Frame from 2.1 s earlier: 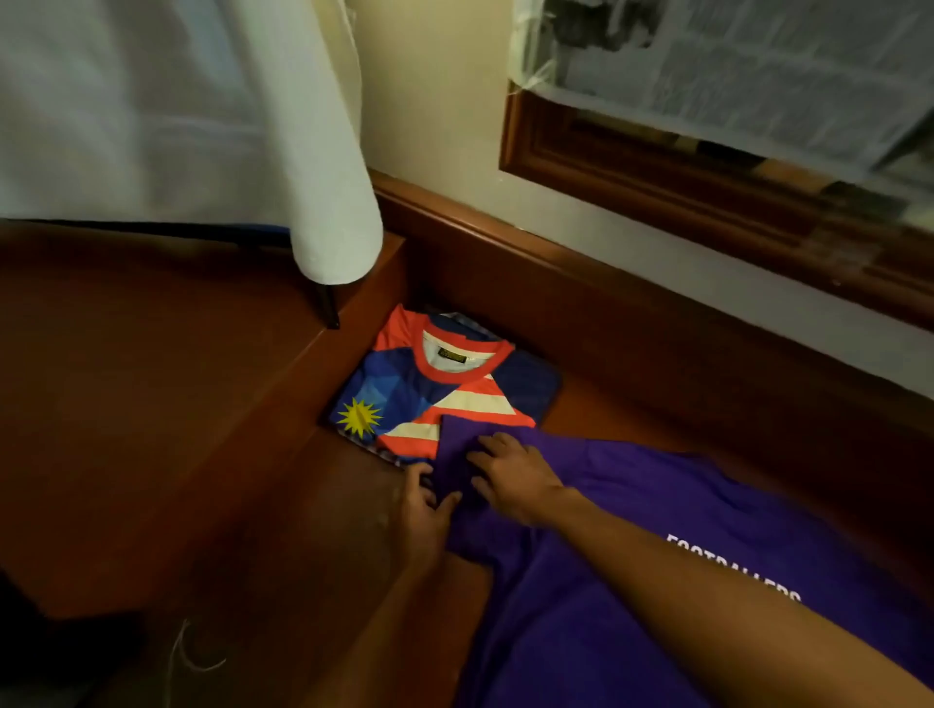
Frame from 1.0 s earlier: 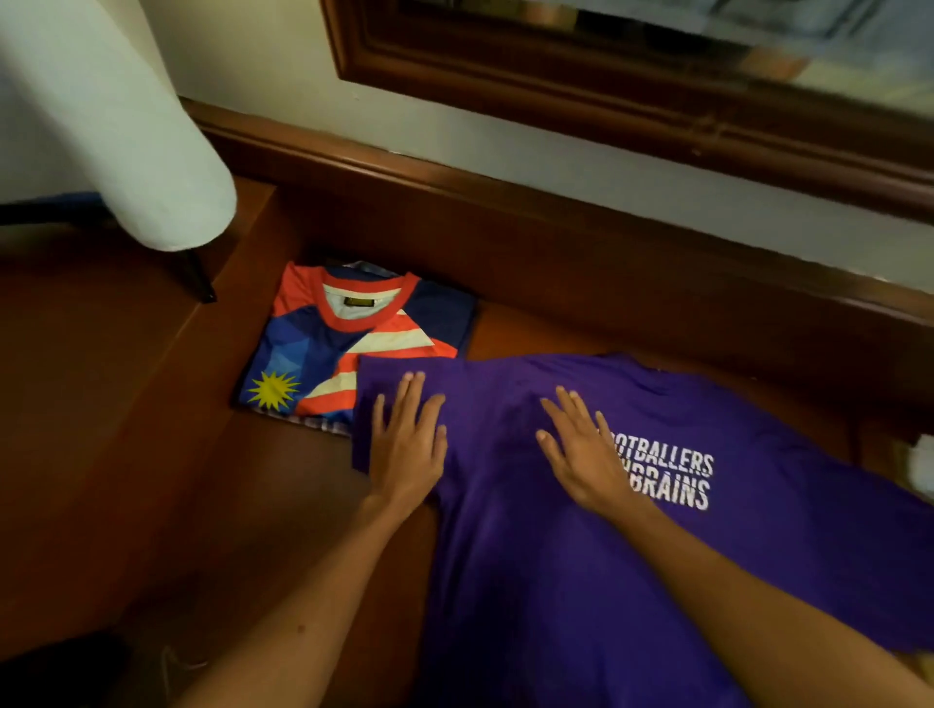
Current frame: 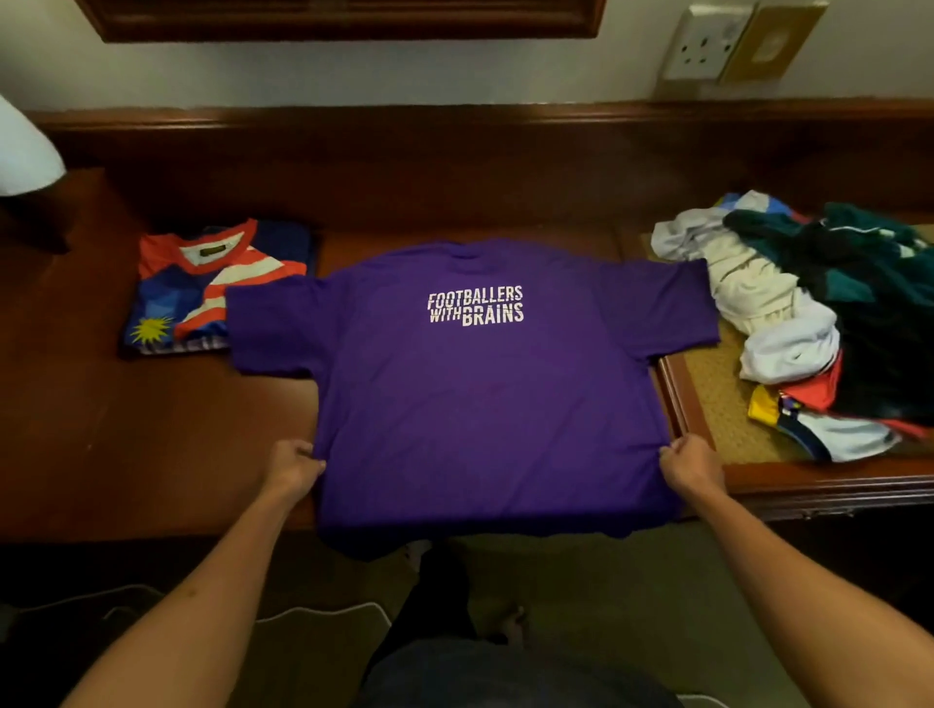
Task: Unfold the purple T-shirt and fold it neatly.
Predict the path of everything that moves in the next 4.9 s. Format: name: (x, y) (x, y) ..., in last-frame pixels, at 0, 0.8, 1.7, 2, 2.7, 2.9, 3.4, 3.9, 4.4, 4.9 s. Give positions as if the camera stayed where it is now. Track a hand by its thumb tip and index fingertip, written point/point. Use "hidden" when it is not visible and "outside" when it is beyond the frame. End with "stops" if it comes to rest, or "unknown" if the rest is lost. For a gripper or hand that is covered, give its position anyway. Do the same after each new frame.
left hand: (320, 469)/(322, 461) (320, 492)/(314, 481) (323, 479)/(303, 437) (369, 352)/(361, 330) (447, 252)/(431, 227) (437, 242)/(420, 223) (436, 280)/(420, 256) (390, 364)/(362, 344) (330, 352)/(317, 327) (287, 373)/(306, 346)
right hand: (664, 451)/(665, 461) (663, 491)/(681, 495) (668, 461)/(682, 438) (596, 369)/(605, 352) (496, 260)/(505, 239) (496, 255)/(505, 234) (572, 288)/(583, 266) (559, 351)/(564, 328) (520, 348)/(523, 328) (391, 459)/(413, 429)

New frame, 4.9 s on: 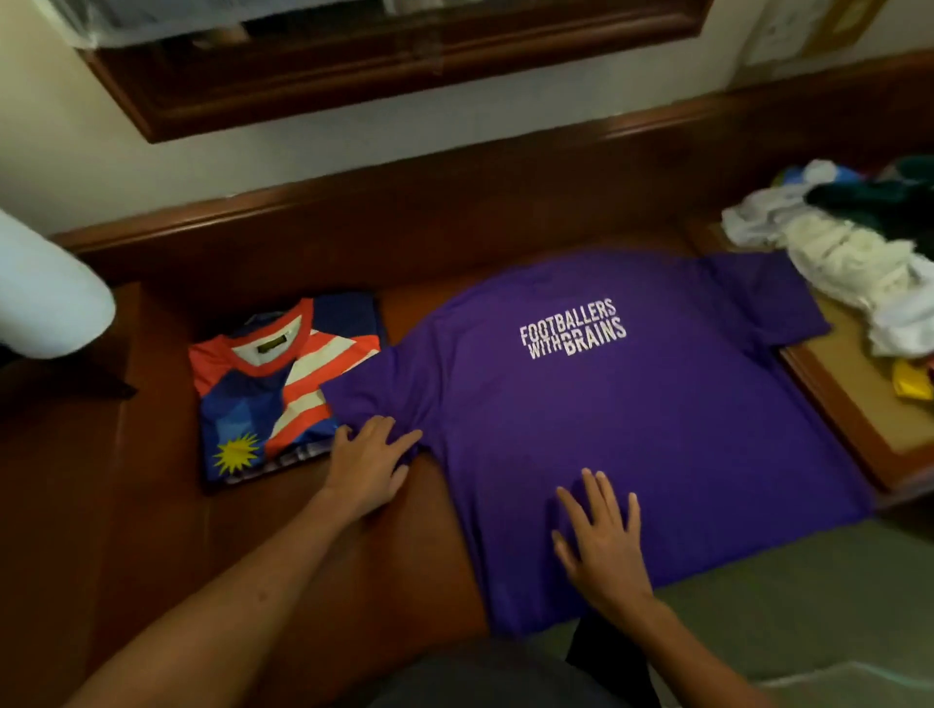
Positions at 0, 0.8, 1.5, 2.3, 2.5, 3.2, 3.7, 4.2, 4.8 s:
purple T-shirt with white lettering: (613, 423) (593, 412) (598, 420) (619, 406) (610, 402) (632, 409) (635, 401) (641, 414) (641, 417)
left hand: (404, 466)/(412, 428) (395, 434)/(403, 428) (419, 383)/(410, 344) (547, 416)/(539, 395) (561, 443)/(542, 423) (540, 530)/(538, 524) (605, 651)/(573, 631) (594, 639)/(590, 661) (581, 631)/(577, 660)
right hand: (558, 539)/(564, 497) (514, 663)/(518, 659) outside/(586, 694) (678, 636)/(665, 616) (627, 631)/(624, 608) (645, 617)/(653, 615) (660, 635)/(665, 631) (679, 603)/(675, 606) (676, 602)/(659, 565)

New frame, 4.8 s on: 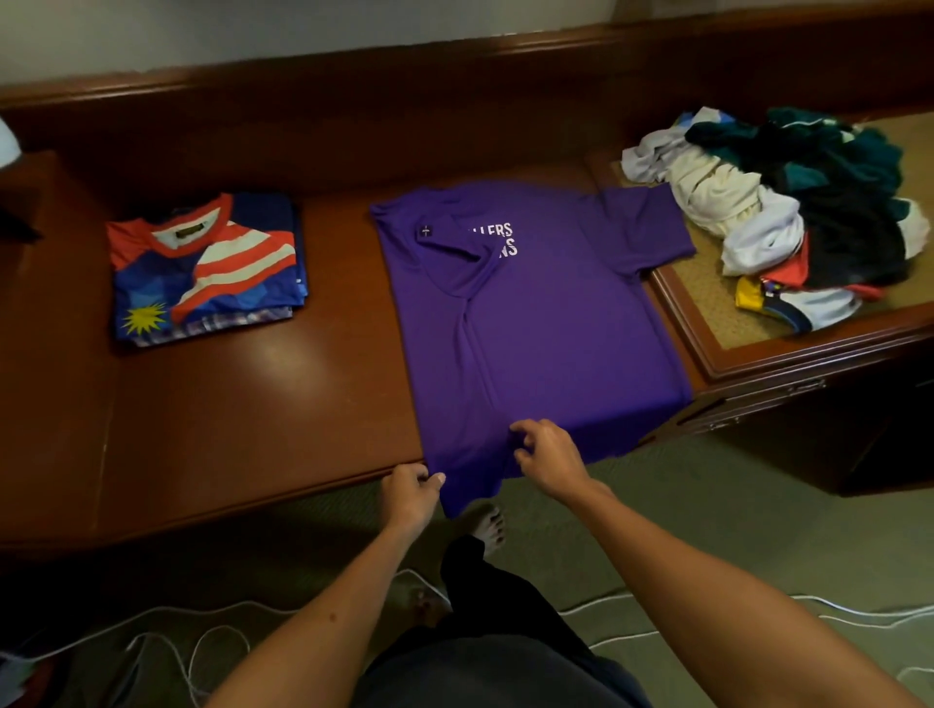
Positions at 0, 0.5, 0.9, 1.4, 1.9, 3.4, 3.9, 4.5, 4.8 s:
purple T-shirt with white lettering: (528, 321) (530, 319) (530, 319) (531, 302) (538, 292) (526, 300) (529, 276) (522, 284) (519, 289)
left hand: (442, 477)/(435, 497) (408, 413)/(420, 418) (420, 300)/(432, 298) (444, 249)/(457, 216) (454, 215)/(464, 210) (539, 203)/(509, 213) (459, 195)/(461, 187) (396, 220)/(389, 210) (402, 220)/(396, 218)
right hand: (520, 451)/(514, 426) (515, 384)/(525, 363) (502, 278)/(508, 274) (486, 236)/(496, 230) (502, 254)/(503, 235) (511, 265)/(523, 270) (479, 271)/(472, 241) (448, 293)/(445, 273) (451, 301)/(451, 292)

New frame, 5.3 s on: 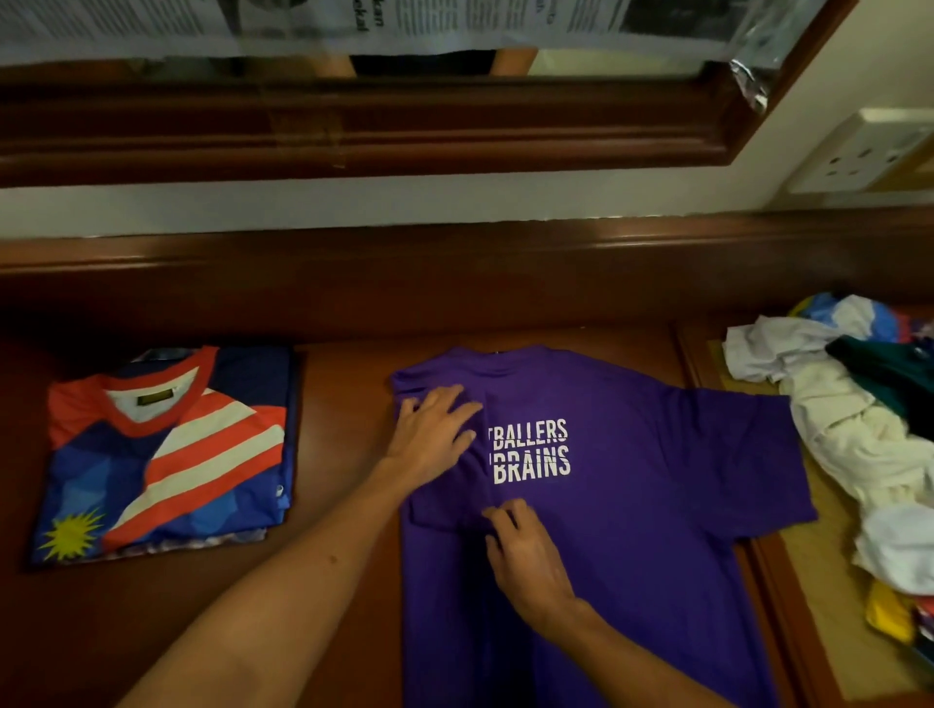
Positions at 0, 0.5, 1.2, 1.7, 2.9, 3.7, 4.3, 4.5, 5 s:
purple T-shirt with white lettering: (569, 526) (583, 538) (586, 618) (583, 644) (635, 602) (610, 568) (525, 602) (524, 594) (527, 581)
left hand: (471, 430)/(474, 397) (439, 497)/(430, 451) outside outside (772, 578)/(757, 554) (695, 468)/(710, 467) (525, 490)/(543, 494) (499, 521)/(497, 500) outside
right hand: (490, 557)/(483, 527) (548, 592)/(528, 560) outside outside outside outside outside outside outside

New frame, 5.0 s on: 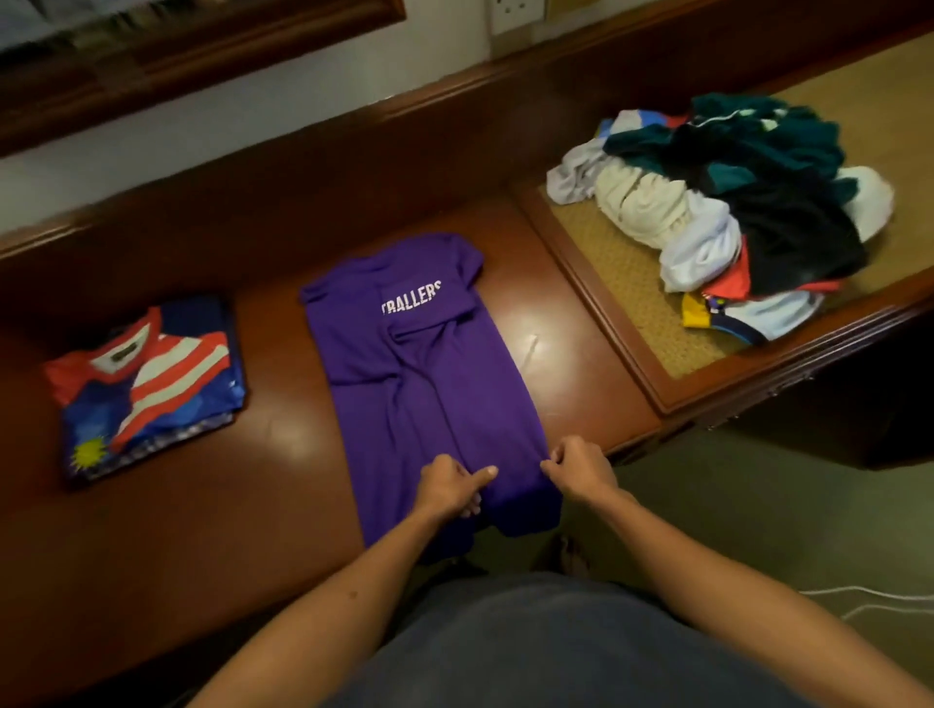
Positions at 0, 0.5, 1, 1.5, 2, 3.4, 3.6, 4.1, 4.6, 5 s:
purple T-shirt with white lettering: (426, 382) (428, 385) (428, 383) (428, 383) (418, 347) (400, 351) (401, 347) (408, 347) stops
left hand: (493, 469)/(479, 501) (485, 471)/(466, 470) (444, 441)/(430, 440) (401, 348)/(395, 341) (437, 292)/(426, 283) (374, 271)/(368, 272) (361, 258)/(374, 268) (424, 282)/(423, 275) (394, 288)/(386, 284) (385, 277)/(383, 280)
right hand: (541, 462)/(552, 473) (551, 459)/(562, 450) (538, 426)/(547, 425) (480, 329)/(485, 329) (439, 278)/(432, 272) (405, 285)/(382, 307) (440, 271)/(414, 295) (451, 308)/(438, 273) (470, 318)/(462, 289) (436, 369)/(424, 366)

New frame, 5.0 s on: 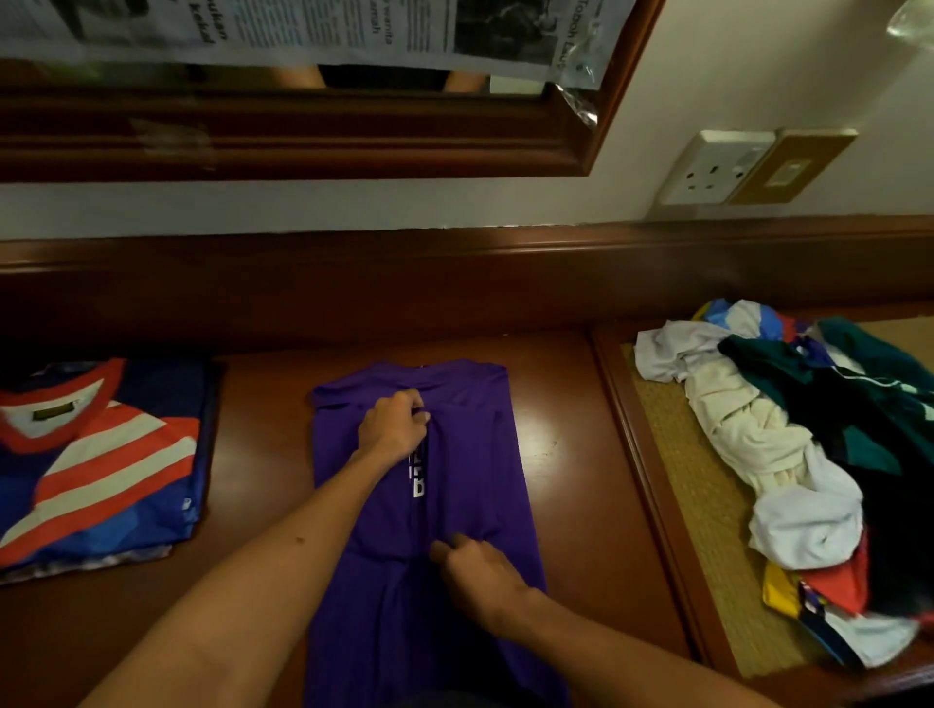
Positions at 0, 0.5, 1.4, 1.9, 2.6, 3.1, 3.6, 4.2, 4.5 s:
purple T-shirt with white lettering: (426, 526) (426, 523) (428, 592) (439, 634) (435, 577) outside outside (437, 602) (432, 582)
left hand: (424, 411)/(421, 413) (422, 421)/(408, 417) outside outside outside outside outside (329, 659)/(334, 664) (327, 613)/(325, 611)
right hand: (459, 569)/(443, 552) (470, 452)/(469, 430) (552, 670)/(560, 684) outside outside outside outside (520, 618)/(528, 632) (514, 566)/(516, 576)

